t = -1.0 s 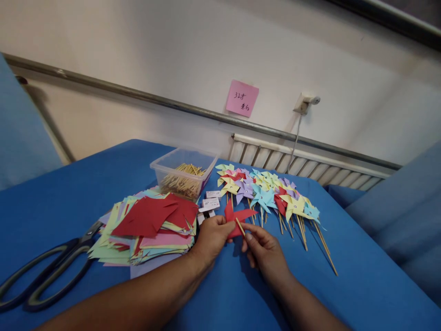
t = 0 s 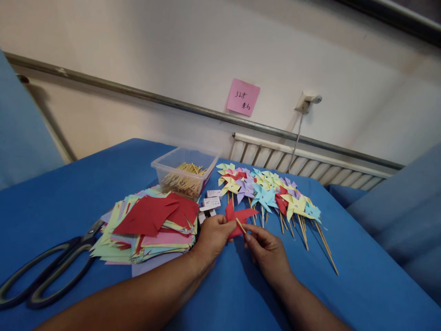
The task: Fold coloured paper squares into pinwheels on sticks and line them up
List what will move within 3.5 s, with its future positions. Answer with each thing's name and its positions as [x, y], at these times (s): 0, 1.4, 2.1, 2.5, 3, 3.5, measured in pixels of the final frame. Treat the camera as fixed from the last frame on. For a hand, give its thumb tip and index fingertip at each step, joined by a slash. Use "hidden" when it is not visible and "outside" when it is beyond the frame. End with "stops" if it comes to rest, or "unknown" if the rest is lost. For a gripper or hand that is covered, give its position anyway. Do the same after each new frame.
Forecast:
red paper pinwheel on a stick: [237, 219] [239, 217] [247, 211] [248, 210] [248, 211] [240, 219]
left hand: [237, 221]/[230, 229] [239, 218]/[235, 229] [235, 212]/[234, 207] [240, 215]/[236, 215] [247, 225]/[244, 222] [244, 217]/[244, 218]
right hand: [246, 235]/[241, 225] [250, 234]/[242, 224] [255, 224]/[251, 228] [254, 225]/[252, 231] [255, 224]/[251, 233] [246, 231]/[244, 237]

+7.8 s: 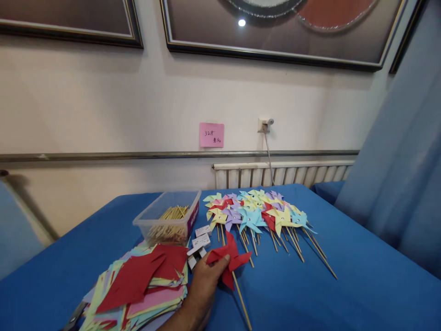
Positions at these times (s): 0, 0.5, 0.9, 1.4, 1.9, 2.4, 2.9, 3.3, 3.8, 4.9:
red paper pinwheel on a stick: [229, 258] [227, 258] [224, 258] [218, 250] [217, 248] [220, 248] [220, 244] [223, 238] [235, 220] [226, 224]
left hand: [230, 255]/[231, 254] [229, 256]/[230, 253] [226, 254]/[226, 250] [221, 248]/[222, 245] [219, 245]/[220, 248] [222, 245]/[225, 252] [224, 244]/[224, 250] [222, 244]/[223, 248] [222, 248]/[223, 245] [228, 258]/[229, 254]

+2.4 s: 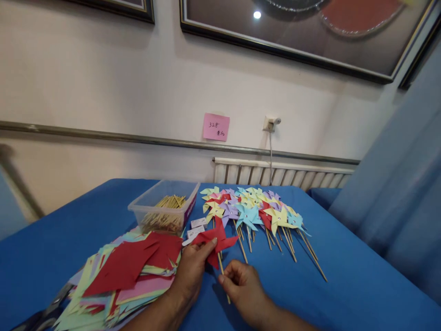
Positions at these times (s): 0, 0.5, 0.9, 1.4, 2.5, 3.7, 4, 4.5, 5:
red paper pinwheel on a stick: [216, 241] [218, 238] [221, 232] [232, 215] [223, 218] [227, 218] stops
red paper square with slits: [121, 266] [121, 266] [121, 266] [121, 266] [121, 266] [121, 266] [121, 266] [149, 250] [211, 254]
left hand: [218, 239]/[220, 246] [221, 237]/[219, 243] [218, 238]/[219, 241] [218, 241]/[219, 238] [223, 252]/[224, 248] [231, 275]/[237, 269] [204, 270]/[206, 265] [140, 261]/[146, 258] [198, 258]/[209, 262]
right hand: [220, 277]/[224, 286] [218, 280]/[222, 282] [219, 270]/[226, 275] [232, 239]/[234, 249] [229, 253]/[229, 258] [214, 287]/[213, 270] [214, 294]/[211, 289] [216, 294]/[209, 288] [237, 250]/[214, 275]

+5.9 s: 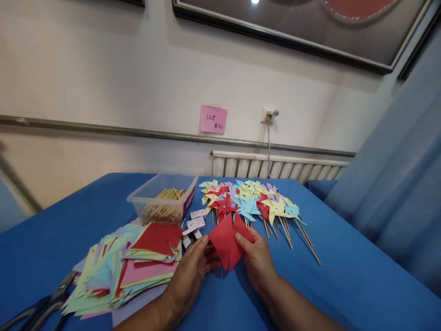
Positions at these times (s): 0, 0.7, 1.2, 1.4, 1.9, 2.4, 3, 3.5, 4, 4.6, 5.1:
red paper square with slits: [231, 241] [219, 247] [226, 245] [226, 246] [225, 249] [225, 244] [224, 244] [221, 245] [218, 243] stops
left hand: [210, 236]/[222, 238] [215, 238]/[215, 237] [221, 247]/[222, 248] [222, 249]/[223, 249] [214, 240]/[218, 245] [217, 243]/[220, 248] [219, 241]/[220, 250] [222, 243]/[222, 239] [220, 241]/[221, 236] [214, 237]/[219, 233] [213, 236]/[219, 232]
right hand: [237, 234]/[236, 226] [230, 241]/[229, 245] [236, 235]/[236, 235] [235, 236]/[236, 235] [232, 239]/[234, 236] [234, 237]/[237, 236] [234, 237]/[236, 238] [232, 240]/[235, 240] [235, 237]/[232, 247] [233, 237]/[228, 248] [232, 238]/[229, 253]

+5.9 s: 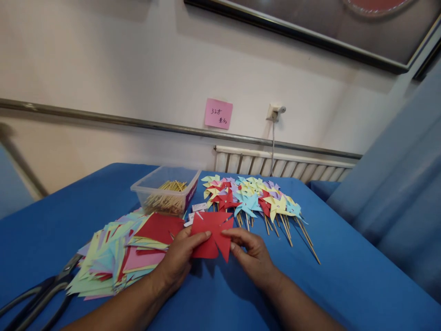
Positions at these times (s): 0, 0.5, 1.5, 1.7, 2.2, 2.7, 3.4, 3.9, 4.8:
red paper square with slits: [212, 234] [221, 224] [219, 230] [221, 233] [219, 236] [219, 236] [224, 252] [228, 236] [212, 231]
left hand: [212, 231]/[215, 227] [211, 228]/[218, 219] [218, 236]/[221, 240] [221, 238]/[221, 250] [224, 239]/[223, 253] [224, 239]/[223, 249] [227, 257]/[231, 258] [225, 242]/[228, 238] [212, 232]/[214, 228]
right hand: [231, 244]/[223, 233] [236, 240]/[227, 230] [227, 241]/[227, 246] [226, 241]/[228, 247] [225, 241]/[229, 251] [224, 242]/[227, 251] [223, 249]/[226, 233] [231, 233]/[236, 231] [230, 243]/[232, 224]

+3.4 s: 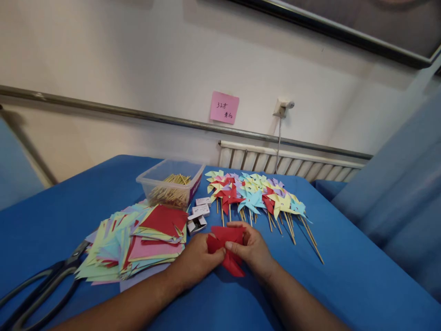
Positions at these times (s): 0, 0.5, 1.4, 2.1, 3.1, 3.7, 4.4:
red paper square with slits: [227, 246] [231, 231] [215, 224] [219, 229] [220, 229] [220, 230] [224, 251]
left hand: [230, 250]/[233, 252] [227, 236]/[231, 233] [215, 226]/[217, 222] [221, 233]/[222, 231] [224, 235]/[222, 237] [225, 236]/[223, 236] [222, 255]/[220, 254]
right hand: [226, 243]/[229, 227] [234, 228]/[239, 226] [232, 237]/[235, 219] [226, 243]/[226, 248] [225, 239]/[229, 244] [226, 238]/[230, 245] [223, 252]/[225, 237]

